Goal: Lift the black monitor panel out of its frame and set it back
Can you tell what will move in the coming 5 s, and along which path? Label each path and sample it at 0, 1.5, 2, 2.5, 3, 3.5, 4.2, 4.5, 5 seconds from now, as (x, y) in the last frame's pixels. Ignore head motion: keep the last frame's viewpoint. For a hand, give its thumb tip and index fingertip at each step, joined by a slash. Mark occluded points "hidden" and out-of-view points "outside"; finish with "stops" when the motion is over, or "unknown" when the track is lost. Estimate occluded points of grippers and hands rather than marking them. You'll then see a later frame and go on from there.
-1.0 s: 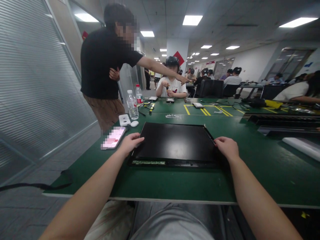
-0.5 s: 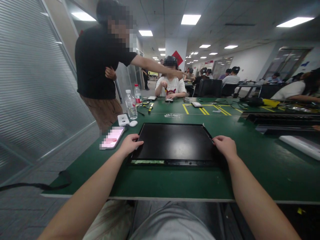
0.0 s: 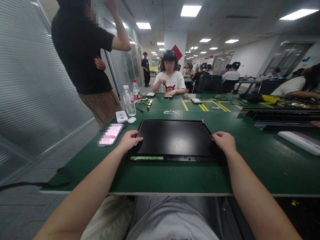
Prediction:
left hand: (144, 139)/(141, 137) (143, 141)/(141, 137) (147, 148)/(146, 137) (143, 155)/(148, 142) (143, 155)/(150, 143) (141, 141)/(141, 136) (135, 140)/(140, 138) (135, 140)/(140, 140) (137, 138)/(136, 138)

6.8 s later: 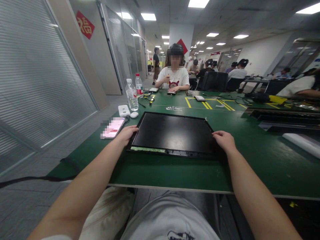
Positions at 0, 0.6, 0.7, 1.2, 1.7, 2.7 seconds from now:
black monitor panel: (174, 131) (174, 131) (174, 131) (174, 132) (174, 130) (175, 124)
right hand: (214, 136)/(212, 136) (214, 136)/(212, 136) (214, 136)/(212, 136) (214, 136)/(212, 136) (214, 136)/(212, 136) (216, 128)/(217, 130)

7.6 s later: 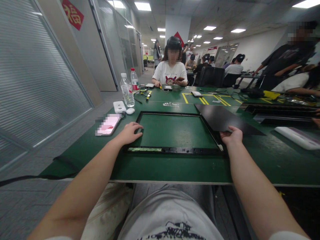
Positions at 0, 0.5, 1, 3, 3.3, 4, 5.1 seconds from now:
black monitor panel: (225, 119) (218, 112) (188, 116) (172, 123) (172, 124) (172, 125) (173, 127)
left hand: (142, 134)/(143, 129) (142, 130)/(142, 125) (133, 115)/(137, 117) (136, 122)/(136, 118) (138, 123)/(139, 119) (138, 124)/(139, 120) (141, 126)/(141, 122)
right hand: (227, 127)/(229, 125) (229, 122)/(232, 119) (231, 123)/(227, 116) (215, 125)/(212, 125) (216, 126)/(213, 125) (214, 128)/(211, 126) (213, 129)/(210, 127)

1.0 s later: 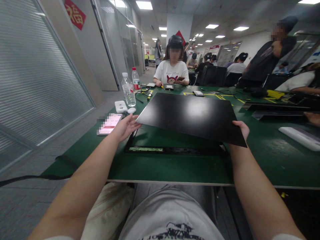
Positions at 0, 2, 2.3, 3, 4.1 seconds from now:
black monitor panel: (190, 116) (173, 123) (173, 124) (173, 125) (174, 126)
left hand: (134, 115)/(138, 117) (137, 121)/(137, 118) (139, 123)/(140, 119) (139, 124)/(140, 120) (142, 126)/(143, 121)
right hand: (233, 123)/(230, 115) (217, 125)/(214, 125) (218, 126)/(215, 125) (216, 128)/(213, 126) (215, 129)/(212, 127)

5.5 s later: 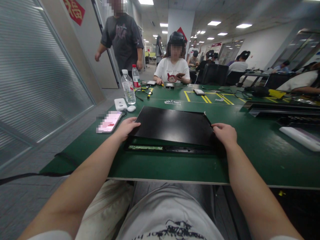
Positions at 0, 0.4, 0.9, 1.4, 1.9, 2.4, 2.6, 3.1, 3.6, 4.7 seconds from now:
left hand: (142, 125)/(141, 120) (142, 125)/(142, 120) (142, 125)/(141, 120) (142, 126)/(141, 120) (142, 125)/(142, 119) (139, 121)/(141, 117) (138, 121)/(141, 117) (139, 123)/(141, 119) (139, 124)/(142, 120) (139, 128)/(140, 126)
right hand: (215, 129)/(212, 127) (217, 128)/(214, 126) (218, 123)/(214, 122) (217, 122)/(212, 124) (216, 123)/(213, 126) (215, 124)/(212, 127) (215, 124)/(212, 128) stops

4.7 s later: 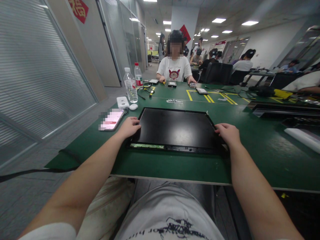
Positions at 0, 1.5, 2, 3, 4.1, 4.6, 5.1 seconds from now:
left hand: (141, 126)/(142, 125) (143, 143)/(148, 131) (144, 142)/(150, 133) (142, 125)/(142, 123) (137, 127)/(141, 125) (137, 127)/(140, 124) (138, 125)/(137, 123)

